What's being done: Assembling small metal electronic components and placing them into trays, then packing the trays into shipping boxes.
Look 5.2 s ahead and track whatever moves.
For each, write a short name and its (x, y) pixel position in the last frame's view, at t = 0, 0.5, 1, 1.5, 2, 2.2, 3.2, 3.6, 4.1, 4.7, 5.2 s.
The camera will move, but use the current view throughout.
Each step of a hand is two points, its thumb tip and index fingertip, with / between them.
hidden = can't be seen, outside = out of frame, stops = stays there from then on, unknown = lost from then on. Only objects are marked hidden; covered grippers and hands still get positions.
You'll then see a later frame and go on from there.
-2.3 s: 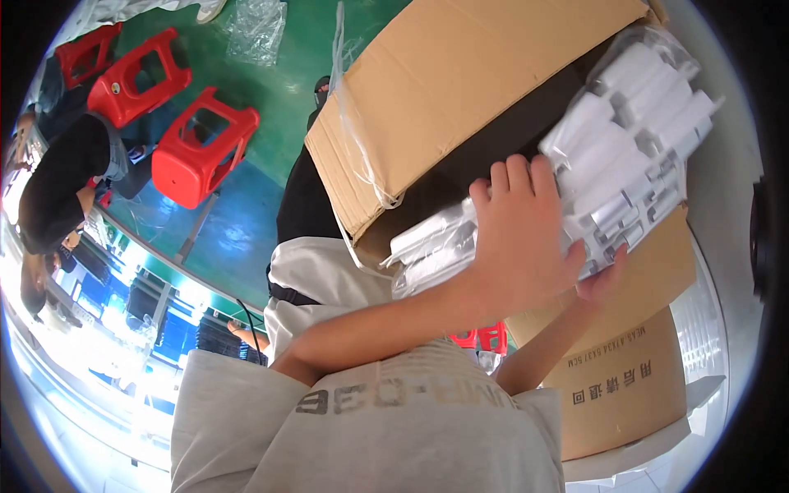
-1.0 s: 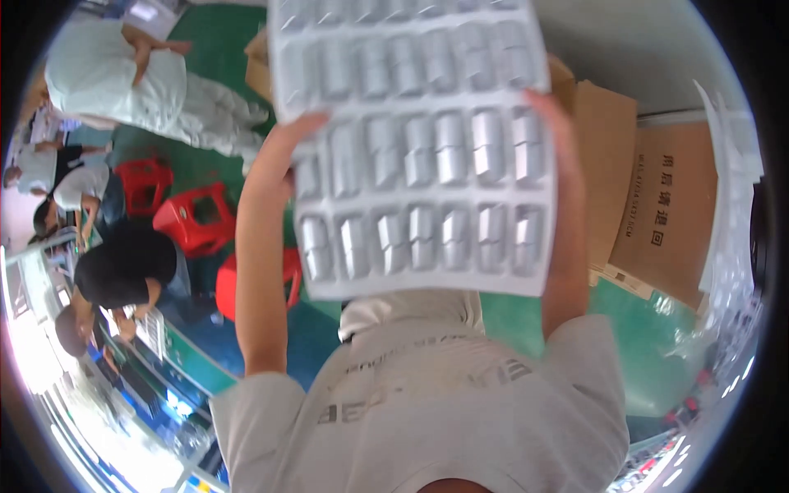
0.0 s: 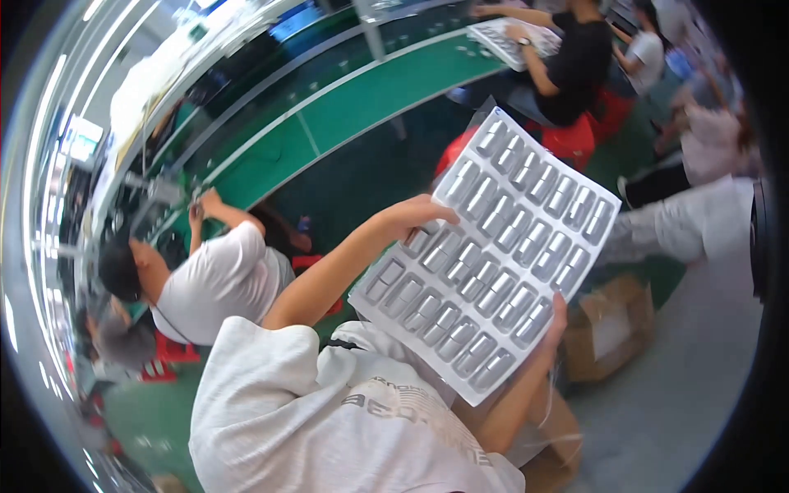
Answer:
stack of white trays of silver tubes: (486, 253) (331, 174) (329, 132) (307, 123) (299, 129) (300, 95) stops
red plastic stool: (456, 155) (456, 155) (456, 155) (456, 155) (456, 155) (456, 155) (451, 177) (459, 161) (433, 164) (405, 168) hidden
left hand: (459, 220)/(461, 218) (269, 168)/(278, 168) (284, 105)/(286, 109) (284, 94)/(290, 89) (266, 102)/(259, 89) (265, 94)/(261, 88) (350, 97)/(356, 92) (402, 76)/(406, 74) (401, 154)/(399, 152) (413, 164)/(411, 161) (411, 154)/(407, 154)
right hand: (558, 297)/(542, 276) (361, 149)/(358, 151) (346, 136)/(348, 134) (313, 141)/(322, 141) (313, 155)/(336, 146) (408, 168)/(424, 154) (425, 184)/(435, 167) (445, 149)/(452, 146) (462, 60)/(466, 56) (451, 139)/(448, 144) (552, 123)/(546, 123)

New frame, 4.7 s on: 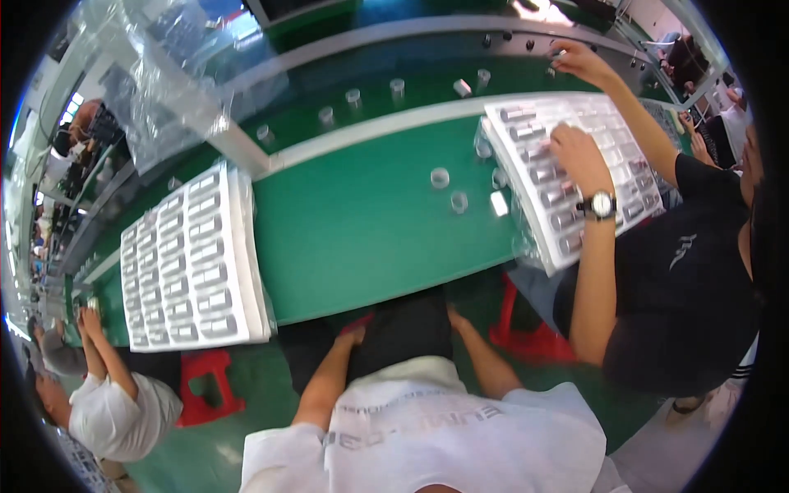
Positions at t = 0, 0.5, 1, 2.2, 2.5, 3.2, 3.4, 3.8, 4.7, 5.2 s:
left hand: (373, 324)/(374, 314) (369, 320)/(367, 312) (368, 303)/(372, 294) (366, 298)/(346, 315) (368, 294)/(345, 316) (361, 291)/(342, 308) (361, 291)/(348, 306) (360, 293)/(346, 307) (343, 297)/(335, 319) (363, 275)/(348, 295)
right hand: (437, 308)/(432, 308) (580, 370)/(572, 365) (503, 295)/(501, 294) (476, 46)/(473, 38) (482, 19)/(484, 14) (501, 37)/(509, 32) (523, 42)/(534, 42) (521, 54)/(533, 55) (530, 30)/(537, 30) (481, 6)/(486, 9)

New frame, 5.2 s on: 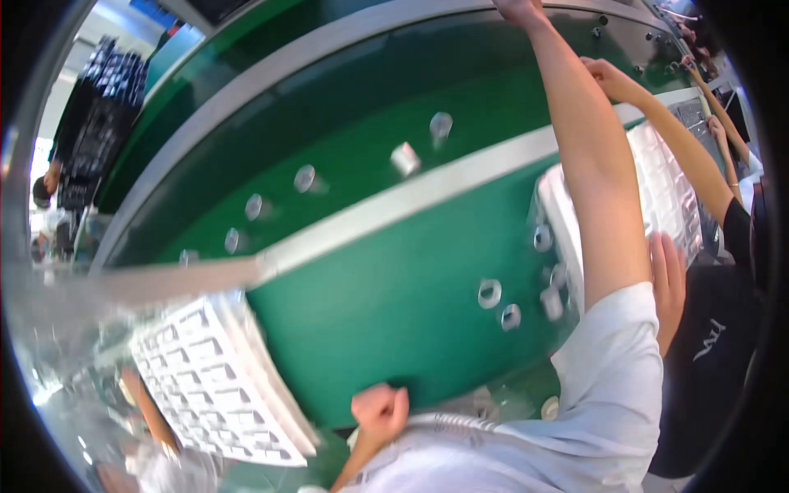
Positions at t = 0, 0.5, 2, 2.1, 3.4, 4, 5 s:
silver metal tube: hidden hidden (336, 367) (325, 368) (345, 379) (359, 384) (362, 373)
dark grey plug insert: hidden hidden (387, 365) (386, 362) (365, 361) (364, 385) (366, 368)
left hand: (398, 391)/(389, 413) (404, 471)/(392, 475) (331, 380)/(321, 351) (323, 380)/(314, 354) (348, 383)/(341, 361) (358, 377)/(357, 362) (360, 374)/(354, 353)
right hand: outside (396, 298)/(391, 284) (386, 370)/(372, 343) (385, 368)/(371, 342) (378, 369)/(363, 350) (376, 385)/(346, 373) (375, 369)/(352, 369)

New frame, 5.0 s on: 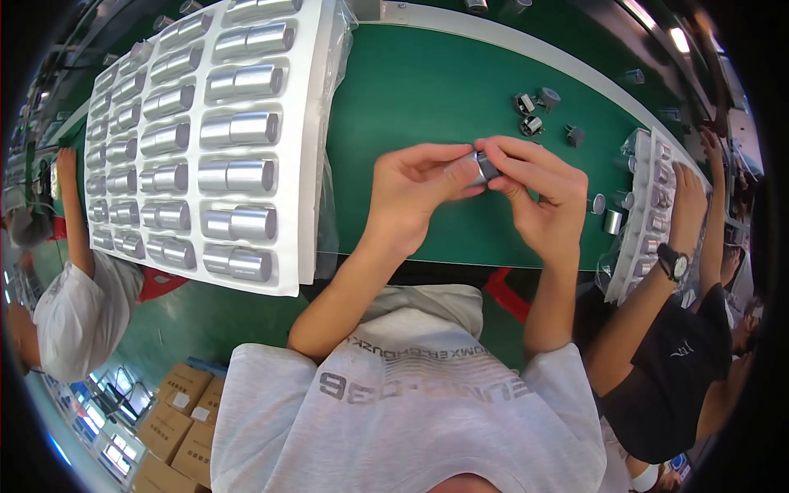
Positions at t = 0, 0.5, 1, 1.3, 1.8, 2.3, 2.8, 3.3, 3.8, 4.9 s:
silver metal tube: (473, 170) (468, 171) (465, 159) (560, 10) hidden hidden hidden hidden hidden hidden
silver metal tube: (595, 205) (595, 205) (595, 205) (595, 205) (595, 205) (479, 176) (462, 162) (476, 169) (480, 185) (483, 169)
dark grey plug insert: (488, 165) (477, 158) (474, 152) hidden hidden hidden hidden hidden hidden hidden
dark grey plug insert: (535, 147) (535, 147) (535, 147) (535, 147) (535, 147) (535, 147) (542, 154) (528, 163) (508, 185) hidden
left hand: (470, 171)/(470, 145) (464, 162)/(467, 149) (454, 141)/(445, 127) (486, 172)/(483, 153) (446, 171)/(449, 164) (468, 186)/(470, 157) (457, 175)/(449, 150) (460, 172)/(464, 152) (462, 175)/(471, 163) (467, 170)/(469, 159)
right hand: (494, 174)/(488, 149) (461, 187)/(469, 138) (490, 156)/(493, 119) (561, 8)/(565, 1) (595, 193)/(605, 168) (511, 201)/(535, 151) (530, 164)/(547, 141) (515, 188)/(524, 157) (512, 198)/(519, 190) (492, 179)/(494, 143)

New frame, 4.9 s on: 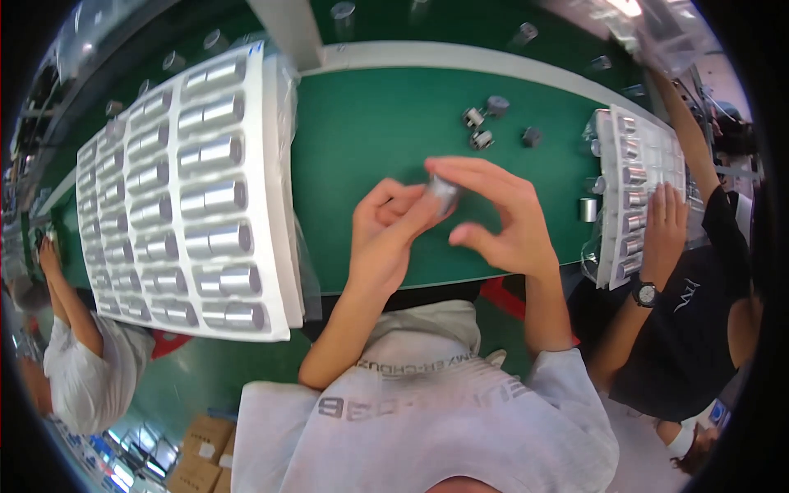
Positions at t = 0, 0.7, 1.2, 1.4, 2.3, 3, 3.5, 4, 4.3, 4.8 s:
silver metal tube: (192, 157) (192, 157) (192, 157) (197, 167) (199, 190) (466, 238) (464, 232) (461, 212) (458, 208) (478, 10)
dark grey plug insert: (496, 106) (496, 106) (513, 114) (523, 114) (553, 148) (519, 261) (483, 243) hidden hidden hidden
left hand: (425, 199)/(427, 188) (414, 208)/(422, 186) (177, 211)/(190, 169) (194, 172)/(201, 151) (221, 213)/(192, 168) (462, 254)/(456, 175) (459, 247)/(457, 187) (460, 223)/(444, 166) (448, 219)/(414, 157) (218, 184)/(204, 169)
right hand: (450, 203)/(444, 169) (487, 6)/outside (522, 121)/(511, 95) (517, 128)/(517, 98) (544, 150)/(546, 114) (513, 233)/(510, 208) (493, 224)/(482, 203) (463, 211)/(461, 188) (469, 205)/(466, 167) (476, 6)/outside

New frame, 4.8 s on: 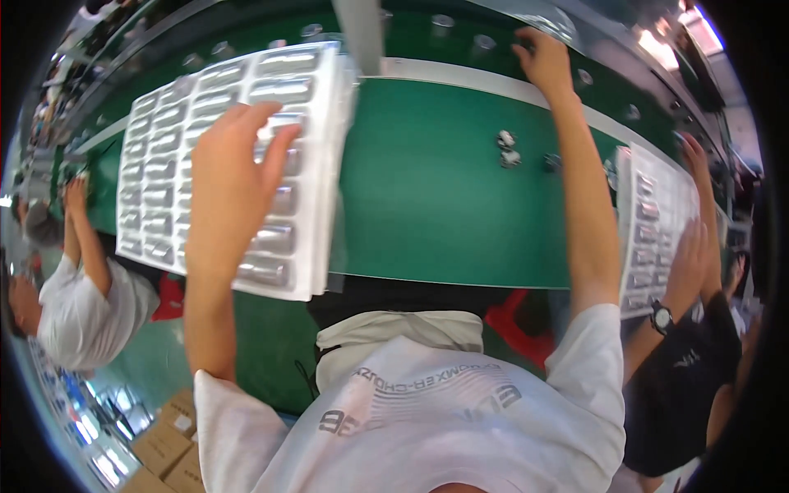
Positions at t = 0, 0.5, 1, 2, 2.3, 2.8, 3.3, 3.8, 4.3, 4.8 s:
silver metal tube: (287, 124) (278, 115) (457, 190) (455, 192) (454, 192) (453, 194) (459, 200) (462, 200) (503, 119) hidden
dark grey plug insert: (504, 139) (512, 138) (515, 142) (481, 170) (464, 173) (436, 186) (435, 185) (428, 187) hidden hidden
left hand: (288, 137)/(279, 122) (285, 118)/(294, 97) (469, 216)/(468, 174) (459, 207)/(460, 165) (456, 208)/(460, 164) (455, 208)/(462, 169) (451, 195)/(470, 178) (449, 191)/(472, 182) (460, 213)/(458, 171) (276, 175)/(287, 146)
right hand: (521, 45)/(522, 32) (511, 139)/(515, 118) (525, 156)/(522, 125) (525, 176)/(514, 150) (494, 189)/(492, 150) (476, 200)/(475, 158) (476, 195)/(475, 159) (466, 205)/(464, 162) (514, 122)/(514, 92) (545, 47)/(540, 32)

